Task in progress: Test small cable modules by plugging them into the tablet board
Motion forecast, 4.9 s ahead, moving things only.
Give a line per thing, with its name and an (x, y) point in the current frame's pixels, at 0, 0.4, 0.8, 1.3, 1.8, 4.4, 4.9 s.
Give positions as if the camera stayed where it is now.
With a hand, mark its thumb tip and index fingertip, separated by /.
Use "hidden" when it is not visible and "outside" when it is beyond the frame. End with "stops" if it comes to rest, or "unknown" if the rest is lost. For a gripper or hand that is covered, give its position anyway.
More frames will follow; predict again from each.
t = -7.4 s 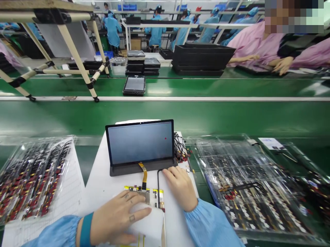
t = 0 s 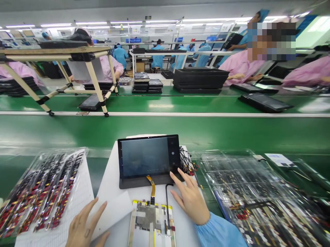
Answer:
black L-shaped cable module: (167, 202) (167, 202) (167, 202) (167, 202) (167, 202) outside hidden
right hand: (173, 187)/(172, 171) (172, 192)/(175, 172) (168, 190)/(169, 171) (168, 191)/(169, 172) (173, 191)/(169, 178) outside outside

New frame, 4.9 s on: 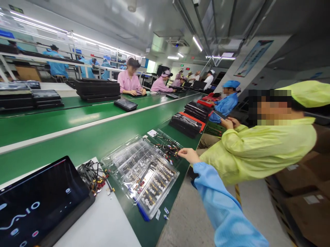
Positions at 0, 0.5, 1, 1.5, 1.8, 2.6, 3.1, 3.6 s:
black L-shaped cable module: (172, 151) (163, 159) (146, 173) (87, 245) outside outside outside outside

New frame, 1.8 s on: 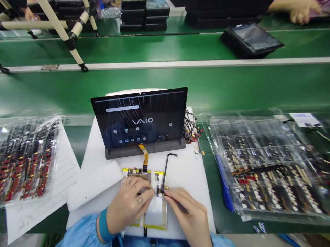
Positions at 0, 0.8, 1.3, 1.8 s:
left hand: (149, 193)/(156, 192) (154, 198)/(163, 192) (146, 198)/(159, 189) (141, 154)/(139, 137)
right hand: (168, 194)/(163, 194) (167, 193)/(161, 192) (172, 160)/(167, 155) (174, 155)/(168, 155)

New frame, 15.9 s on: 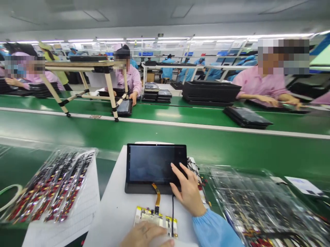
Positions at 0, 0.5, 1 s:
white foam block: hidden (172, 239) outside
right hand: (171, 180)/(170, 166) (182, 168)/(185, 155) (181, 184)/(182, 171)

